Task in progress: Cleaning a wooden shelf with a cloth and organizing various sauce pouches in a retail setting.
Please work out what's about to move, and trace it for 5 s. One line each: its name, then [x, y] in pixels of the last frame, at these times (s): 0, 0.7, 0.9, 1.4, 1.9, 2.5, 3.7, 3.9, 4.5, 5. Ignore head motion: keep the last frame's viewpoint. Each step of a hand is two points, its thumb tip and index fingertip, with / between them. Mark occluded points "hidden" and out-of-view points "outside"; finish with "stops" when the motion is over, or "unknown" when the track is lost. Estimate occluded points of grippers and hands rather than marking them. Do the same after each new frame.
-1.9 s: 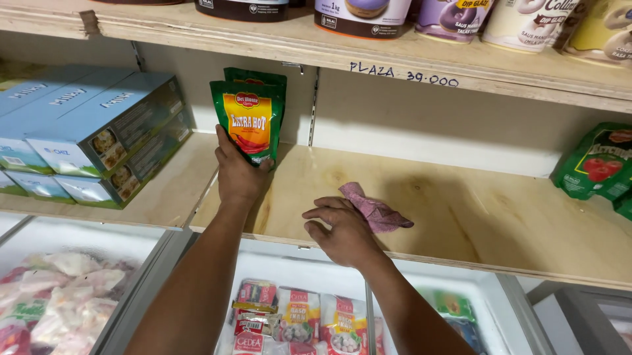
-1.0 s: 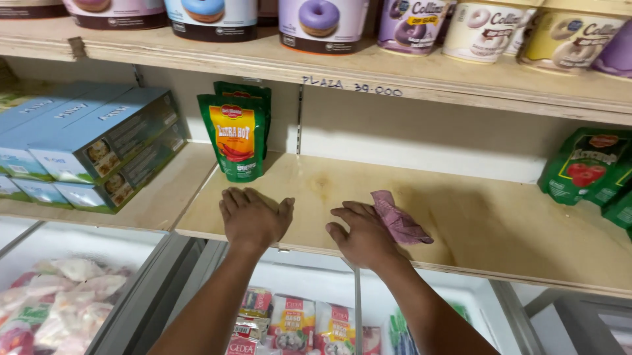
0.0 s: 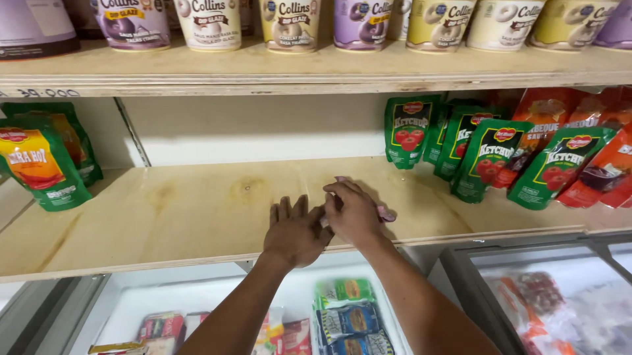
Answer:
pink cleaning cloth: [380, 210] [364, 196] [361, 195] [356, 195] [319, 231] [324, 199] [333, 181] [329, 169] hidden hidden
green Del Monte ketchup pouch: [410, 131] [407, 132] [404, 128] [360, 144] [304, 169] [293, 178] [303, 188] [298, 190] [316, 186] [319, 181]
left hand: [327, 230]/[321, 211] [344, 211]/[327, 208] [342, 209]/[324, 208] [337, 214]/[323, 207] [319, 191]/[301, 191] [305, 185]/[295, 185] [282, 184]/[294, 185] [286, 185]/[293, 189] [307, 185]/[302, 201] [292, 187]/[295, 193]
right hand: [330, 198]/[325, 191] [385, 168]/[422, 150] [386, 160]/[422, 144] [351, 181]/[356, 169] [313, 205]/[335, 174] [324, 184]/[325, 170] [337, 163]/[319, 161] [302, 170]/[301, 197] [330, 151]/[327, 158] [310, 185]/[320, 182]

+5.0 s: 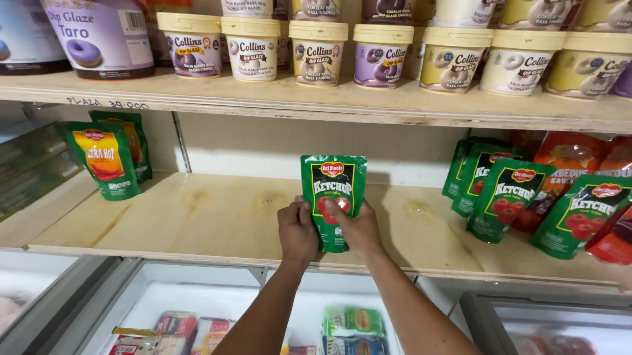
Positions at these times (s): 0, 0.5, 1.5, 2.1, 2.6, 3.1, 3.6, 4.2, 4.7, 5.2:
pink cleaning cloth: hidden hidden [218, 222] [143, 218] [116, 221] [136, 231] [160, 223] [144, 227] [160, 226] [161, 228]
green Del Monte ketchup pouch: [333, 200] [338, 206] [223, 194] [129, 183] [141, 164] [148, 163] [144, 159] [146, 159] [136, 169] [147, 178]
left hand: [309, 204]/[312, 210] [316, 206]/[307, 218] [214, 227]/[216, 224] [128, 222]/[133, 222] [101, 223]/[110, 214] [134, 212]/[137, 203] [146, 203]/[151, 193] [137, 203]/[148, 203] [144, 205]/[153, 211] [142, 210]/[155, 212]
right hand: [325, 204]/[335, 202] [323, 226]/[346, 212] [238, 223]/[258, 205] [163, 224]/[187, 202] [169, 195]/[192, 182] [191, 159]/[190, 160] [194, 152]/[189, 155] [192, 149]/[190, 145] [190, 167]/[189, 168] [199, 218]/[202, 216]

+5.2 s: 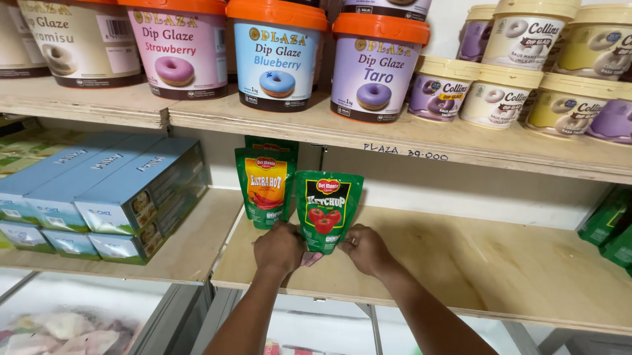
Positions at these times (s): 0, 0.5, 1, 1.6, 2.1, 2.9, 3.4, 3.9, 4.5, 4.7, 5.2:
Del Monte Extra Hot sauce pouch: [265, 187] [265, 187] [265, 187] [265, 187] [264, 182] [267, 187] [257, 195] [263, 202] [265, 206] [269, 208] [264, 201]
pink cleaning cloth: [311, 258] [312, 257] [297, 256] [288, 252] [289, 250] [257, 238] [245, 252] [224, 223] [231, 226] [235, 228] [233, 232]
green Del Monte ketchup pouch: [327, 210] [329, 211] [325, 206] [324, 185] [325, 182] [328, 189] stops
left hand: [296, 238]/[298, 239] [297, 239]/[298, 238] [280, 236]/[278, 231] [274, 230]/[268, 235] [278, 230]/[255, 217] [251, 223]/[247, 209] [244, 236]/[241, 218] [223, 200]/[231, 205] [237, 202]/[244, 210] [246, 202]/[244, 216] [240, 213]/[244, 223]
right hand: [340, 248]/[341, 245] [347, 247]/[349, 245] [324, 235]/[333, 222] [326, 213]/[331, 199] [327, 211]/[334, 196] [280, 219]/[287, 205] [273, 227]/[281, 211] [308, 192]/[295, 202] [304, 180]/[286, 179] [306, 182]/[286, 182] [305, 177]/[281, 190]

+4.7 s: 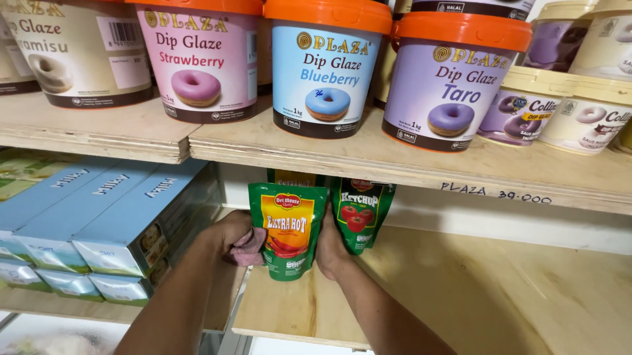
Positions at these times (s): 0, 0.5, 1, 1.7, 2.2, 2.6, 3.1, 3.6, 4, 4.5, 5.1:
pink cleaning cloth: [248, 248] [247, 255] [247, 262] [308, 311] [411, 326] [505, 330] [545, 322] [612, 328] outside [623, 344] outside
left hand: [259, 219]/[257, 234] [255, 233]/[259, 244] [256, 243]/[263, 247] [292, 271]/[287, 276] [403, 293]/[393, 304] [507, 308]/[481, 307] [545, 301]/[514, 299] [613, 309]/[577, 303] outside/[621, 312] outside/[597, 285] [586, 285]/[565, 262]
right hand: [330, 203]/[306, 201] [332, 200]/[302, 210] [326, 208]/[309, 213] [312, 295]/[306, 273] [431, 321]/[424, 307] [525, 324]/[515, 311] [579, 322]/[565, 306] outside outside [616, 339]/outside outside

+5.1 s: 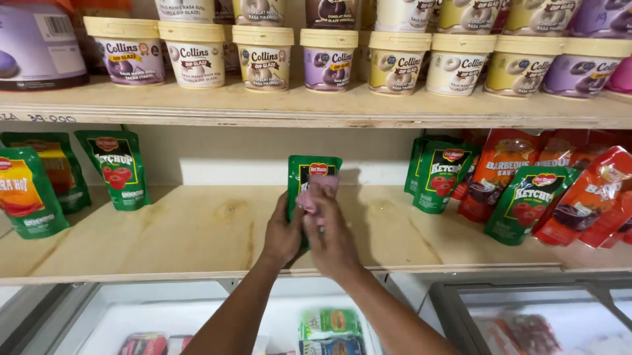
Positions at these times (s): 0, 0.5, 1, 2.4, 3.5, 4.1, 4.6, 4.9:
pink cleaning cloth: [317, 195] [303, 168] [309, 197] [338, 241] [339, 274] [344, 287] [353, 280] [352, 284]
green Del Monte ketchup pouch: [311, 187] [325, 187] [293, 186] [307, 190] [309, 197] [301, 223] [303, 217] [305, 219]
left hand: [304, 206]/[300, 191] [298, 211]/[307, 202] [277, 196]/[290, 199] [287, 190]/[294, 193] [286, 201]/[286, 200] [275, 257]/[274, 260] [274, 252]/[271, 250] [281, 258]/[279, 240]
right hand: [308, 217]/[312, 197] [293, 192]/[286, 170] [293, 237]/[284, 210] [317, 242]/[330, 216] [341, 240]/[338, 233] [323, 255]/[335, 255] [332, 253]/[340, 251] [331, 254]/[339, 254]

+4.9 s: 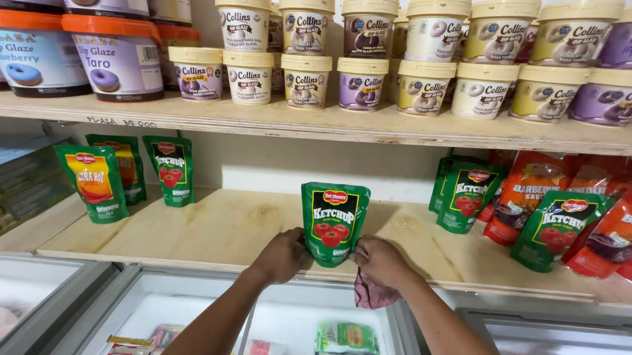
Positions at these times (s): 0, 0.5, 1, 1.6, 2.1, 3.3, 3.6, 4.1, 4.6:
pink cleaning cloth: [373, 291] [365, 294] [334, 292] [271, 284] [240, 287] [219, 283] stops
green Del Monte ketchup pouch: [333, 223] [331, 219] [304, 212] [213, 203] [153, 193] [164, 185] [164, 184] [163, 184] [168, 187]
left hand: [309, 258]/[308, 242] [342, 252]/[296, 215] [314, 247]/[268, 209] [226, 239]/[178, 200] [171, 224]/[117, 195] [178, 214]/[136, 187] [179, 214]/[136, 187] [178, 213]/[136, 187] [184, 226]/[143, 212]
right hand: [355, 260]/[363, 261] [356, 257]/[354, 254] [323, 255]/[326, 250] [262, 247]/[268, 228] [228, 248]/[234, 238] [209, 245]/[216, 229] stops

